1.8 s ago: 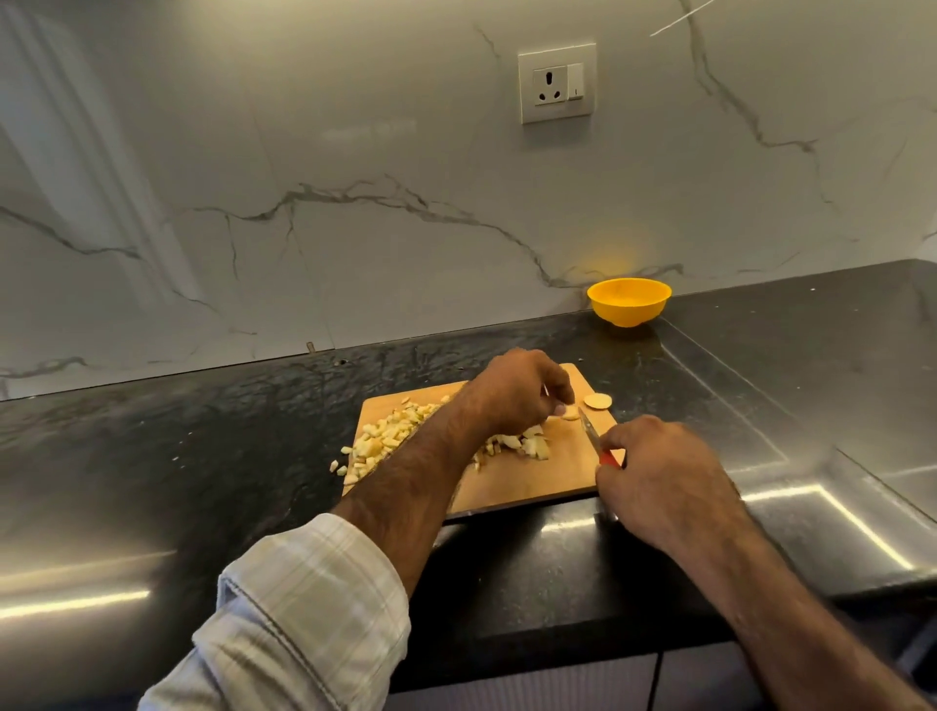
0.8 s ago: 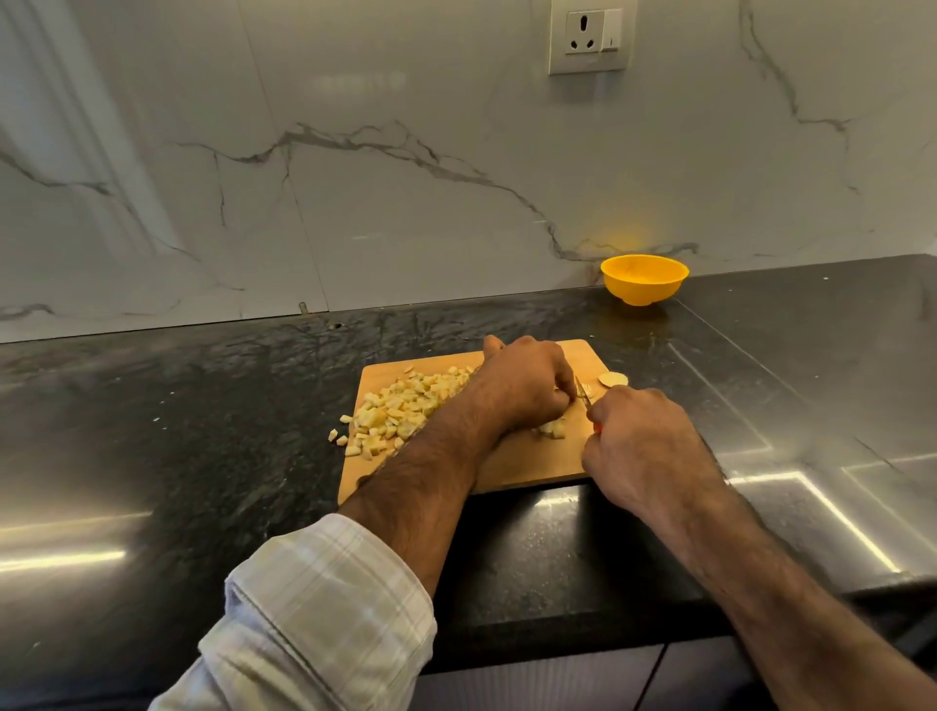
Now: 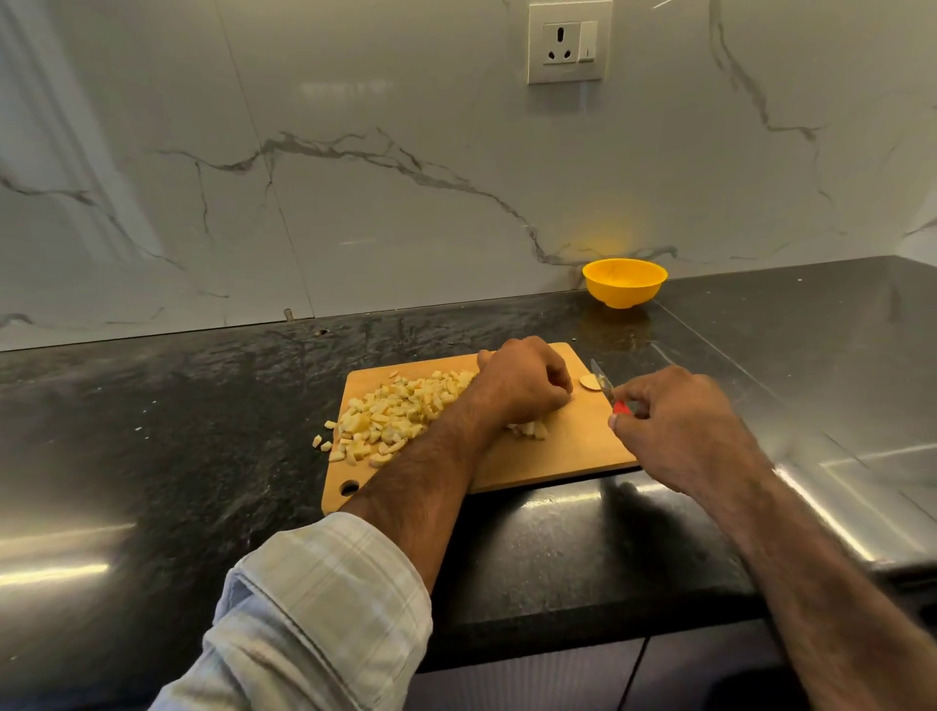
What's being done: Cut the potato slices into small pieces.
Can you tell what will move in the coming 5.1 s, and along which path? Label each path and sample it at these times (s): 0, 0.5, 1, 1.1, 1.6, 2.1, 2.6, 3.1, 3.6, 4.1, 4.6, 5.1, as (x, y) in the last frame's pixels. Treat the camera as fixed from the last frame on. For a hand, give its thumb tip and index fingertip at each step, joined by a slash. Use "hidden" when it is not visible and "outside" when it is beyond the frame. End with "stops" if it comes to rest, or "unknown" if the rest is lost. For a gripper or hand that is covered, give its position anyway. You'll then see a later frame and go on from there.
red-handled knife: (618, 406) (581, 429) (594, 431) (599, 431) (604, 408) (635, 409) (593, 426) (599, 427) (595, 429) (593, 428) (586, 427) (576, 432)
round potato slice: (591, 381) (591, 381) (591, 381) (591, 381) (591, 381) (593, 398) (573, 407) (575, 403) (575, 404) (575, 404) (569, 406) (564, 407)
left hand: (568, 391)/(567, 391) (555, 398)/(557, 395) (545, 384)/(548, 380) (530, 371)/(534, 368) (547, 364)/(547, 351) (598, 396)/(602, 385) (569, 400)/(568, 395) (564, 403)/(575, 398) (564, 402)/(574, 399) (567, 401)/(573, 395) (561, 401)/(566, 399) (559, 401)/(562, 400)
right hand: (613, 414)/(609, 385) (574, 444)/(571, 422) (590, 448)/(583, 423) (596, 444)/(590, 418) (598, 411)/(596, 394) (624, 413)/(628, 396) (583, 431)/(584, 407) (592, 439)/(590, 411) (590, 442)/(588, 426) (587, 439)/(582, 416) (581, 437)/(578, 415) (575, 438)/(575, 421)

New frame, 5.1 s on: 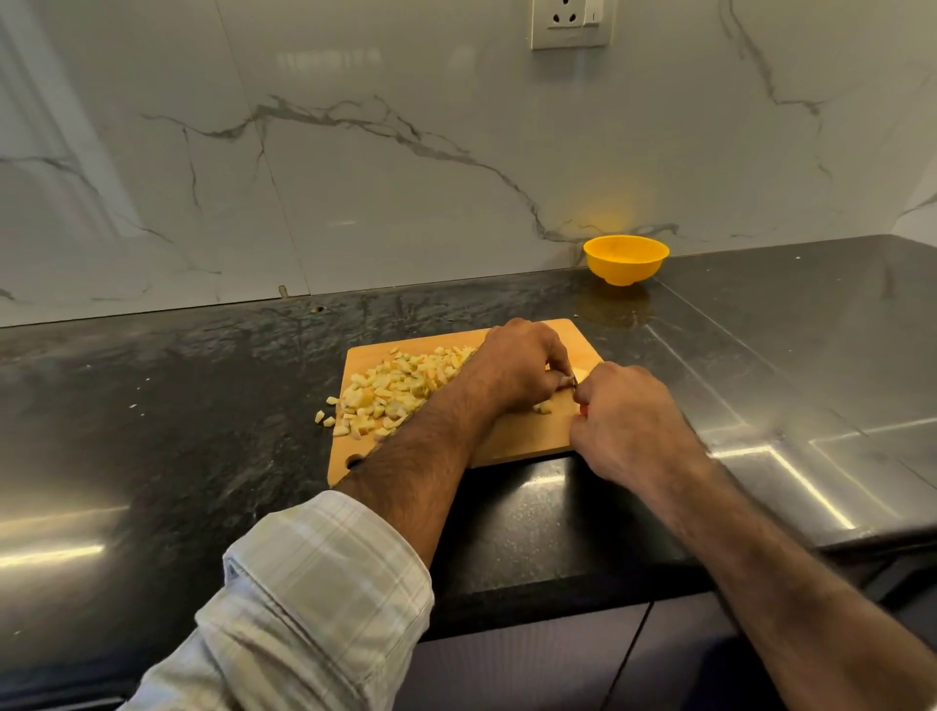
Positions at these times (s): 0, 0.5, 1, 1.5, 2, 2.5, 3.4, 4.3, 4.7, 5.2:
red-handled knife: (583, 406) (622, 383) (607, 395) (586, 379) (575, 384) (572, 393) (563, 372) (579, 364) (582, 376) (612, 373)
left hand: (564, 376)/(566, 375) (600, 373)/(580, 364) (566, 375)/(565, 366) (556, 369)/(554, 363) (550, 375)/(556, 372) (540, 366)/(551, 344) (555, 329)/(534, 325) (556, 324)/(525, 306) (573, 339)/(523, 294) (533, 325)/(513, 291)
right hand: (582, 412)/(581, 395) (619, 389)/(611, 367) (600, 403)/(596, 374) (583, 384)/(577, 371) (571, 391)/(568, 384) (568, 403)/(565, 389) (556, 374)/(557, 354) (573, 365)/(574, 359) (569, 397)/(573, 358) (600, 382)/(606, 358)

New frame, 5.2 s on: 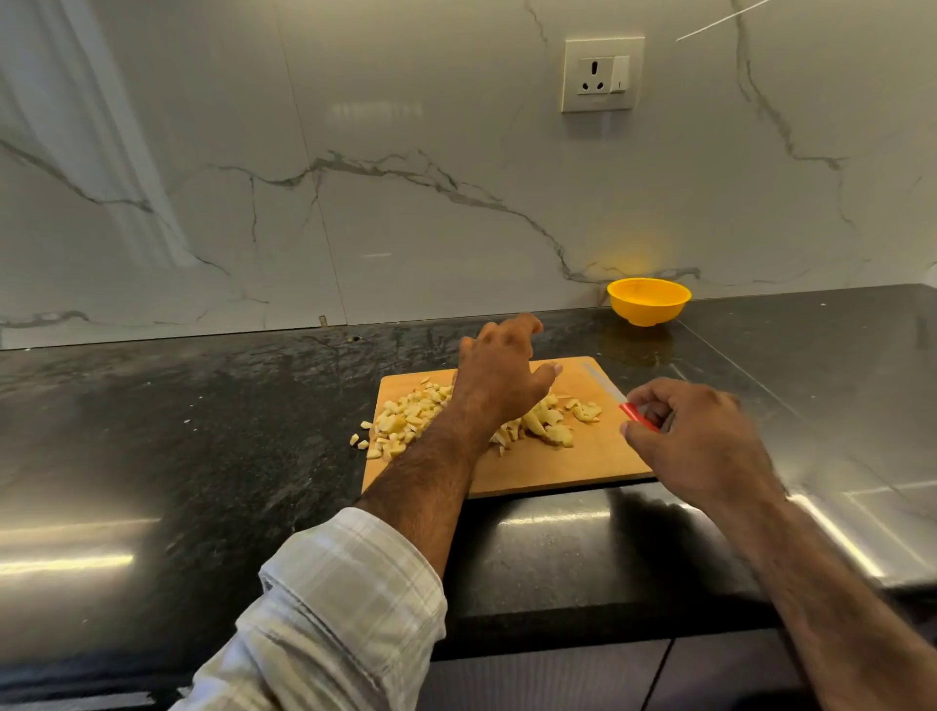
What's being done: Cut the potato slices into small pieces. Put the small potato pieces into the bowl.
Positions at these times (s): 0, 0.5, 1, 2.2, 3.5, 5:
red-handled knife: (631, 410) (723, 445) (722, 440) hidden (731, 459) (731, 459)
left hand: (557, 362)/(538, 330) (637, 408)/(620, 387) (607, 395)/(588, 379) (287, 371)/(291, 372) (306, 365)/(305, 356) (329, 353)/(328, 349)
right hand: (620, 419)/(626, 396) (728, 459)/(738, 449) (706, 428)/(729, 423) (344, 439)/(334, 434) (361, 426)/(360, 424) (385, 404)/(386, 405)

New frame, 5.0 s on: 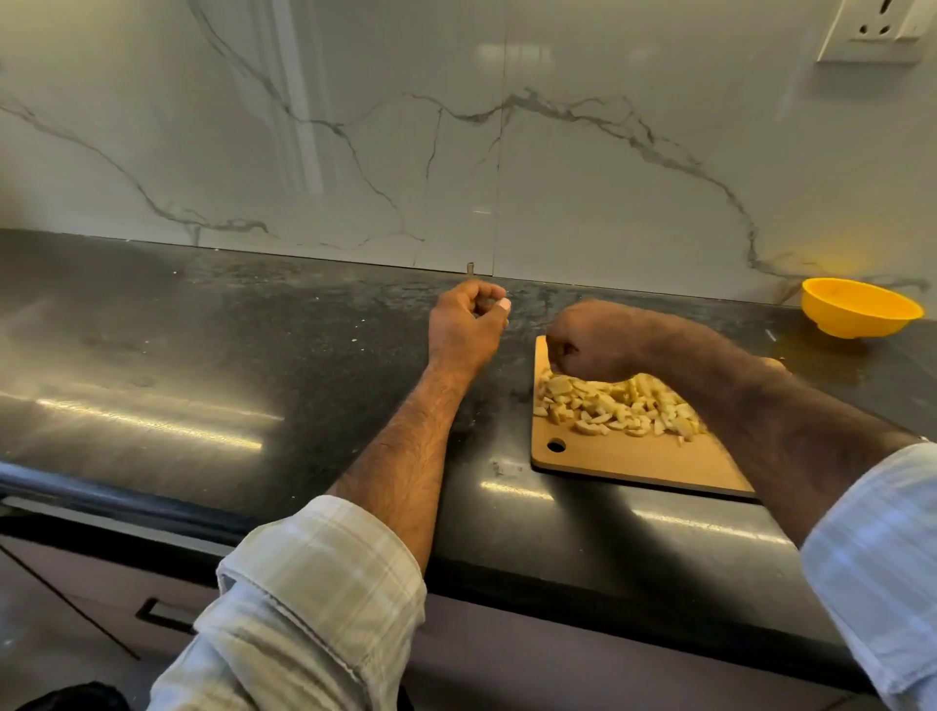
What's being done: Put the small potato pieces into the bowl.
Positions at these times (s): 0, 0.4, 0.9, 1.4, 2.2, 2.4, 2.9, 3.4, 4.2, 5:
wooden cutting board: (681, 415) (681, 415) (681, 415) (681, 415) (681, 415) (681, 415) (681, 415) (681, 415) (608, 394) (599, 349)
yellow plastic bowl: (858, 308) (858, 308) (863, 303) (853, 328) (876, 397) (888, 398) (916, 409) outside stops
pile of chopped potato pieces: (627, 405) (627, 405) (627, 405) (627, 405) (627, 405) (627, 405) (627, 405) (627, 405) (627, 405) (598, 343)
round potato slice: hidden (776, 419) (776, 419) (776, 419) (776, 419) (776, 419) (776, 419) (776, 419) (776, 419) (701, 354)
left hand: (502, 302)/(501, 297) (616, 306)/(616, 313) (797, 302)/(789, 299) (807, 302)/(796, 302) (787, 351)/(780, 351) (779, 344)/(774, 346) (773, 348)/(764, 350) (520, 353)/(505, 370) (481, 304)/(472, 391) (443, 281)/(479, 356)
right hand: (554, 364)/(556, 366) (680, 359)/(675, 359) (853, 345)/(877, 310) (883, 363)/(902, 358) (916, 440)/(927, 429) (914, 445)/(925, 433) outside/(936, 408) (868, 477)/(883, 489) (775, 438)/(786, 437) (789, 368)/(776, 388)

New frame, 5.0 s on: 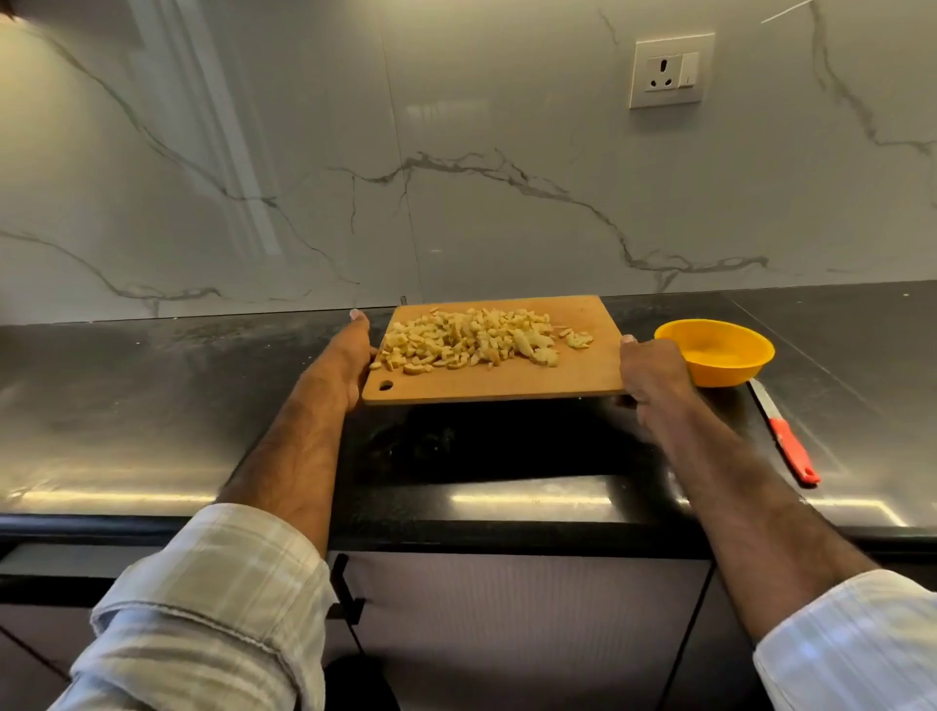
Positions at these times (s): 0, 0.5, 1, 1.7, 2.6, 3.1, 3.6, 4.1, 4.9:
wooden cutting board: (499, 347) (552, 303) (561, 281) (559, 296) (577, 301) (593, 310) (590, 317) (586, 317) (573, 311)
yellow plastic bowl: (714, 352) (714, 352) (710, 348) (612, 373) stops
pile of chopped potato pieces: (468, 337) (520, 293) (534, 272) (532, 287) (525, 293) (539, 301) (537, 306) (538, 307) (529, 303)
round potato slice: (577, 339) (628, 291) (631, 260) (627, 277) hidden hidden hidden hidden hidden
left hand: (361, 311)/(402, 368) (409, 276)/(467, 313) (433, 259)/(479, 285) (443, 272)/(474, 298) (453, 262)/(480, 303) (469, 270)/(499, 306) (475, 276)/(497, 311) (480, 297)/(494, 316) (468, 291)/(481, 309)
right hand: (631, 338)/(633, 355) (700, 290)/(691, 314) (752, 329)/(772, 328) (636, 288)/(651, 292) (550, 292)/(566, 268) (573, 303)/(583, 285) (557, 321)/(579, 294) (582, 324)/(588, 312) (584, 333)/(585, 322)

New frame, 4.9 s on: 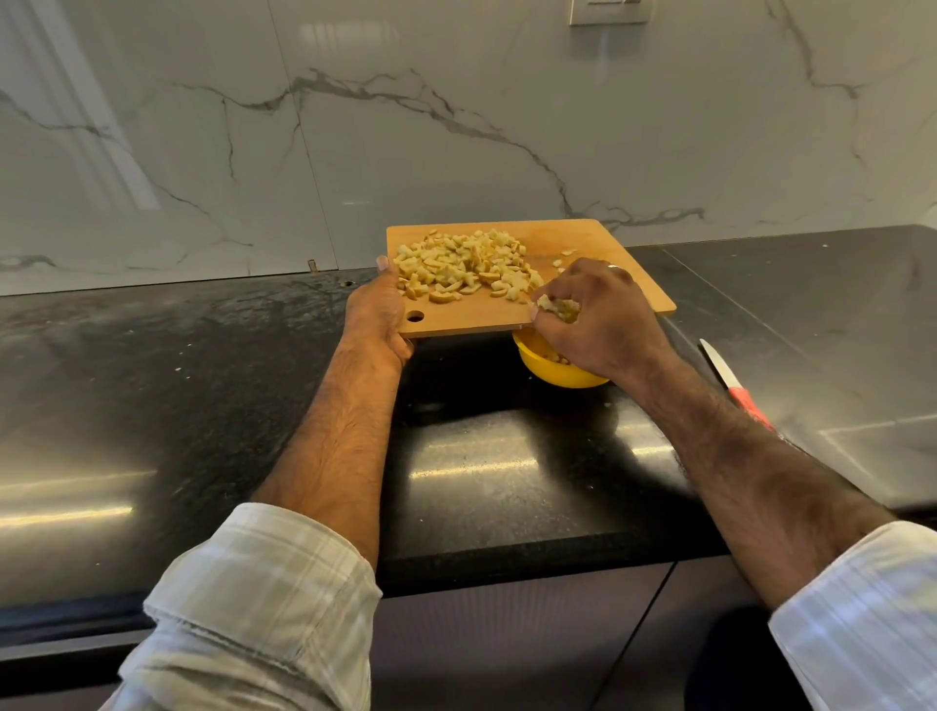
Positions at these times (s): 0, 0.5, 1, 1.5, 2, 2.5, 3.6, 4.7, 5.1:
wooden cutting board: (515, 274) (515, 274) (516, 273) (529, 272) (528, 274) (522, 275) (543, 278) (526, 277) (527, 276)
left hand: (389, 254)/(408, 276) (391, 258)/(413, 276) (390, 258)/(413, 275) (396, 257)/(421, 276) (397, 260)/(418, 279) (394, 258)/(415, 277) (413, 264)/(433, 282) (404, 263)/(426, 279) (405, 261)/(426, 277)
right hand: (534, 303)/(533, 289) (551, 317)/(547, 301) (557, 260)/(569, 241) (486, 274)/(523, 240) (530, 285)/(531, 281) (556, 314)/(546, 301) (496, 282)/(487, 262) (520, 307)/(520, 294) (540, 320)/(537, 308)

